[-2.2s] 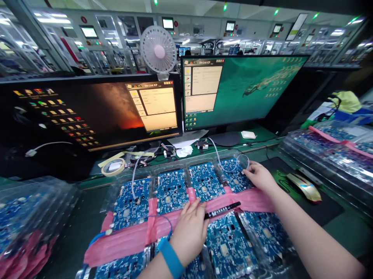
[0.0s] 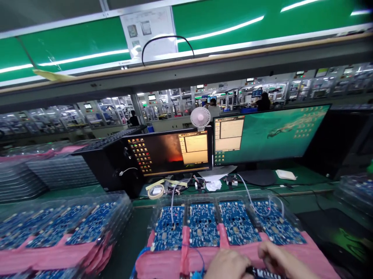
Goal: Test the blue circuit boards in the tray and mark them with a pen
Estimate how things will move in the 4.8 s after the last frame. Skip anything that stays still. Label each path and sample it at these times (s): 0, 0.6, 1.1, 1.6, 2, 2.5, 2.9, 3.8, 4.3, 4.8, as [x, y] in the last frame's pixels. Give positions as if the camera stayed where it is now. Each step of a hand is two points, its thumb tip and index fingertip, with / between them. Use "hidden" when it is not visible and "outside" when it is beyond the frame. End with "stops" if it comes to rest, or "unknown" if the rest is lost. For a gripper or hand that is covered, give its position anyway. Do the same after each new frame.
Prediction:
black marker pen: [267, 274] outside [230, 260] [180, 239] [178, 239] [195, 234] [193, 239] outside outside outside
black pen cap: [251, 270] [215, 266] [182, 261] [169, 261] [169, 265] [162, 249] [169, 254] [175, 256] [177, 255] [200, 258]
short white test cable: [173, 203] [173, 203] [173, 203] [173, 203] [173, 203] [173, 203] [173, 203] [173, 203] [175, 202] [184, 201]
left hand: outside/[251, 269] outside [190, 271]/[185, 272] [169, 265]/[169, 263] [169, 269]/[170, 263] [164, 253]/[166, 248] [169, 260]/[172, 252] [171, 233]/[170, 233] [175, 225]/[173, 229] [191, 218]/[190, 224]

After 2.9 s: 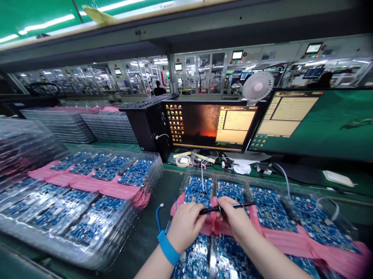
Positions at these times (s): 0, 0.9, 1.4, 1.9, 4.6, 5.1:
black marker pen: [230, 207] [212, 235] [217, 242] [252, 257] hidden hidden
black pen cap: [203, 212] [205, 214] [208, 214] [236, 224] hidden hidden
short white test cable: [202, 175] [202, 175] [204, 172] [216, 172] [221, 176] [221, 176]
left hand: [204, 216]/[206, 211] [200, 195]/[198, 195] [203, 191]/[200, 193] [222, 189]/[220, 193] outside/[305, 250] [295, 277]/[287, 269]
right hand: [216, 198]/[214, 207] [207, 239]/[201, 225] [209, 239]/[206, 227] [246, 254]/[234, 237] unknown

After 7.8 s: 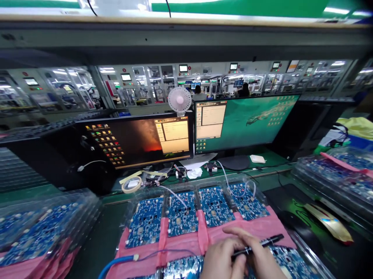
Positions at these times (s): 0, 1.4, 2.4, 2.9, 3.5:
black marker pen: [258, 246] [238, 218] stops
long white test cable: [234, 195] [237, 192] [259, 199] [257, 201] [255, 203]
left hand: [241, 262]/[248, 250] [229, 228]/[230, 228] stops
right hand: [242, 237]/[225, 234] [255, 193]/[259, 196] [298, 247]/[304, 260] [298, 249]/[304, 261] [297, 251]/[305, 263]

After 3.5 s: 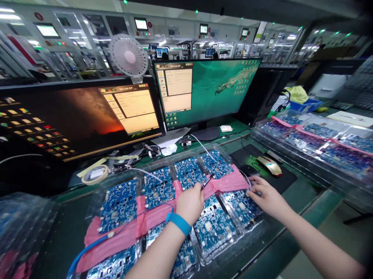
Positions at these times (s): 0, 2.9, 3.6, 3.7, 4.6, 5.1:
black marker pen: [207, 182] hidden hidden [194, 188] [183, 193] [186, 203]
black pen cap: hidden hidden [162, 230] [155, 221] [157, 218] [155, 221]

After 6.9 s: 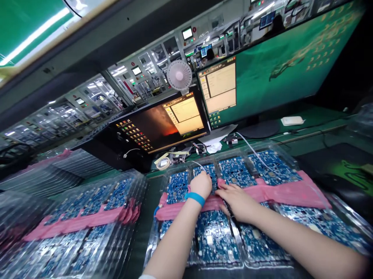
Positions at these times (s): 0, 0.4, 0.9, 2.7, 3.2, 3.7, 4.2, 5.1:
black marker pen: [229, 208] [233, 212] [234, 212] hidden hidden hidden outside [322, 275]
short white test cable: [199, 165] [199, 187] [200, 188] [200, 192] stops
left hand: [208, 176]/[206, 179] [217, 228]/[217, 238] [220, 227]/[219, 238] [195, 233]/[196, 232] [208, 256]/[205, 237] outside outside/[209, 277] [212, 278]/[212, 273]

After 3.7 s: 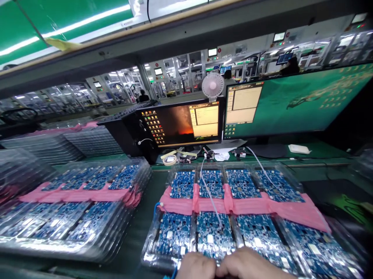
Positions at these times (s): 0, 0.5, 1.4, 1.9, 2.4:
black marker pen: hidden [242, 274] [324, 274] outside outside
black pen cap: hidden [209, 266] [211, 263] [213, 256] [214, 255]
left hand: [222, 270]/[208, 278] [214, 274]/[211, 266] [214, 267]/[214, 263] [217, 260]/[217, 256] [217, 258]/[217, 254]
right hand: outside [223, 257]/[218, 250] [288, 244]/[278, 237] [350, 250]/[341, 256] [357, 252]/[348, 257]

